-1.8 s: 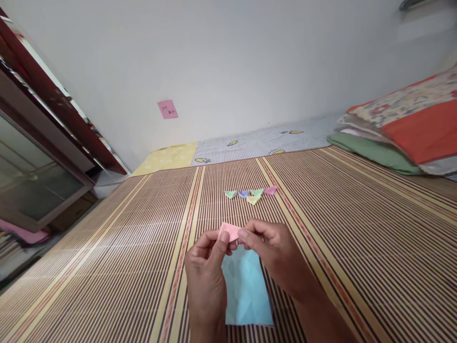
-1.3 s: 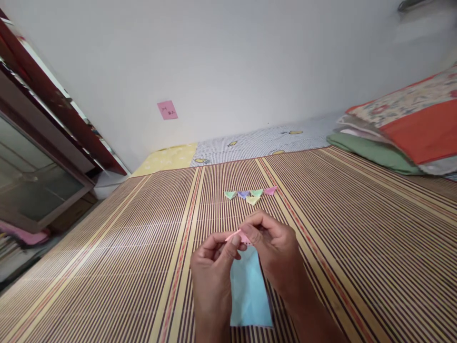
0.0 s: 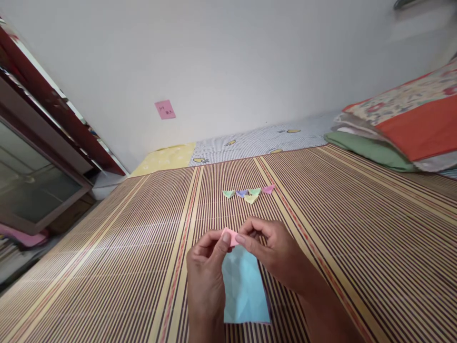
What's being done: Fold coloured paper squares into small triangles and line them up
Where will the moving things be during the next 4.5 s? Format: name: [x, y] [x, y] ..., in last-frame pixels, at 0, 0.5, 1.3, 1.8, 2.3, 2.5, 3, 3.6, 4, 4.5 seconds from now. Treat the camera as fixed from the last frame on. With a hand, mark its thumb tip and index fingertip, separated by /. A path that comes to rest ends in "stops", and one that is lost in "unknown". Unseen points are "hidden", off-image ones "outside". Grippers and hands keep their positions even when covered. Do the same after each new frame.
pink folded paper: [230, 237] [238, 250] [225, 230] [230, 232] [232, 232] [232, 233] [235, 236] [230, 240] [229, 236] [231, 242]
left hand: [229, 232]/[232, 237] [232, 238]/[232, 247] [222, 232]/[220, 242] [227, 230]/[228, 231] [228, 231]/[228, 233] [228, 230]/[228, 236] [232, 229]/[234, 226] [223, 229]/[227, 228] [235, 231]/[238, 235] [242, 238]/[243, 250]
right hand: [235, 237]/[240, 249] [246, 234]/[258, 251] [229, 242]/[239, 257] [239, 233]/[237, 238] [240, 234]/[235, 238] [239, 232]/[236, 239] [238, 230]/[227, 231] [233, 231]/[232, 235] [236, 229]/[234, 236] [236, 234]/[232, 242]

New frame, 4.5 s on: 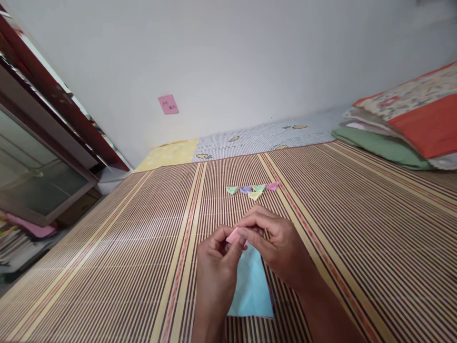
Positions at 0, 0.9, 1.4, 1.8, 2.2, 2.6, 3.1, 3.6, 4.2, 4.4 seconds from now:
pink folded paper: [235, 236] [251, 245] [241, 231] [244, 228] [238, 228] [238, 230] [235, 228] stops
left hand: [247, 233]/[247, 245] [250, 233]/[254, 249] [243, 227]/[244, 237] [243, 235]/[241, 226] [237, 239]/[236, 228] [237, 235]/[240, 233] [233, 230]/[233, 232] [235, 230]/[230, 230] [232, 228]/[232, 234] [231, 229]/[231, 236]
right hand: [241, 229]/[237, 237] [243, 227]/[247, 235] [242, 226]/[250, 239] [245, 223]/[250, 225] [245, 238]/[241, 228] [241, 232]/[242, 239] [238, 226]/[242, 236] [239, 229]/[243, 230] [236, 226]/[238, 231] [236, 227]/[240, 240]

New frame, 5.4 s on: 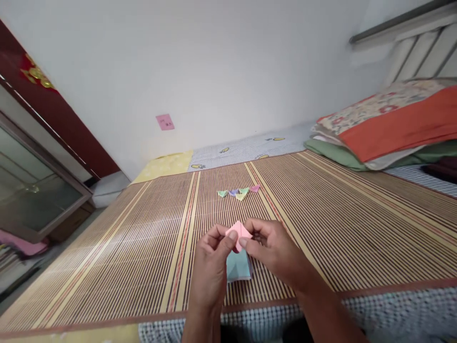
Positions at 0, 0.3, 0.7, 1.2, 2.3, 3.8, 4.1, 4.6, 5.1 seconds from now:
pink folded paper: [239, 233] [262, 303] hidden hidden hidden hidden hidden outside outside
left hand: [235, 230]/[233, 246] [256, 303]/[258, 324] unknown
right hand: [237, 238]/[247, 249] [263, 317]/[281, 341] unknown

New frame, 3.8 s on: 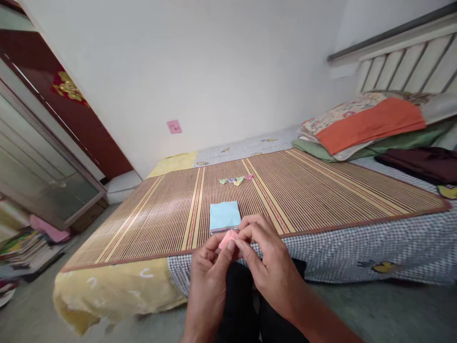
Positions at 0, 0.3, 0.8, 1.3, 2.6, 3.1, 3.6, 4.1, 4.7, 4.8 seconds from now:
pink folded paper: [229, 239] [226, 240] [227, 237] [232, 237] [250, 234] [244, 233] [240, 242] [238, 240] [244, 234] [244, 235]
left hand: [235, 238]/[240, 231] [233, 238]/[235, 233] [229, 236]/[230, 229] [234, 235]/[235, 231] [250, 243]/[244, 237] [242, 241]/[242, 245] [243, 232]/[241, 245] [239, 232]/[238, 240] [248, 239]/[242, 243] [245, 240]/[240, 246]
right hand: [241, 236]/[236, 248] [240, 239]/[237, 247] [232, 234]/[233, 243] [236, 233]/[238, 244] [252, 229]/[254, 244] [247, 229]/[249, 246] [238, 231]/[250, 245] [240, 229]/[243, 245] [245, 233]/[250, 247] [245, 234]/[251, 250]

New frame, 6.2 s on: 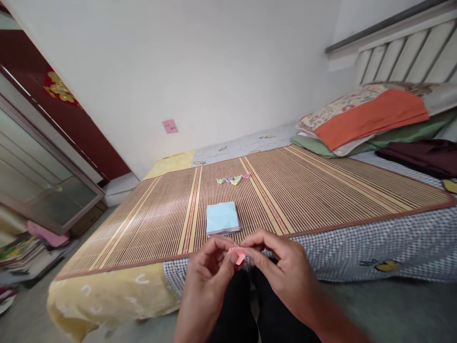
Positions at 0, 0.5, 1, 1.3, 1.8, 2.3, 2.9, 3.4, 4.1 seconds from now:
pink folded paper: [239, 254] [239, 255] [241, 254] [239, 250] [241, 245] [242, 244] [238, 245] [237, 244] [233, 250]
left hand: [241, 252]/[240, 256] [242, 248]/[244, 262] [241, 247]/[243, 257] [240, 250]/[244, 253] [235, 247]/[241, 250] [236, 249]/[245, 246] [236, 245]/[240, 243] [236, 248]/[243, 245] [238, 247]/[238, 247]
right hand: [243, 246]/[240, 253] [244, 245]/[245, 262] [256, 241]/[256, 253] [251, 244]/[250, 252] [249, 244]/[248, 250] [256, 237]/[250, 243] [251, 239]/[247, 248] [250, 242]/[243, 247] [242, 240]/[237, 254]

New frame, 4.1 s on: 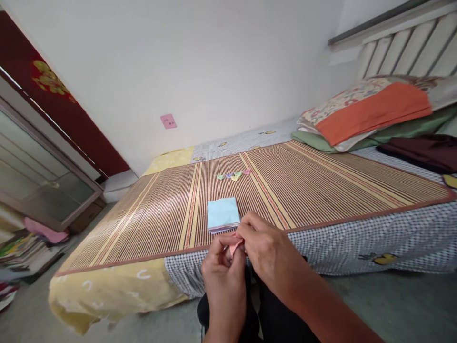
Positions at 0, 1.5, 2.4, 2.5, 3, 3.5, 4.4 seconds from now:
pink folded paper: [236, 245] [241, 252] [241, 255] [239, 250] [237, 248] [237, 249] [236, 241]
left hand: [242, 242]/[241, 242] [242, 241]/[250, 238] [238, 253]/[241, 261] [237, 247]/[238, 257] [244, 241]/[239, 251] [240, 241]/[241, 256] [234, 240]/[242, 246]
right hand: [245, 235]/[240, 249] [247, 240]/[243, 249] [240, 240]/[241, 247] [245, 235]/[246, 247] [248, 237]/[248, 250] [247, 235]/[249, 248] [245, 234]/[237, 238]

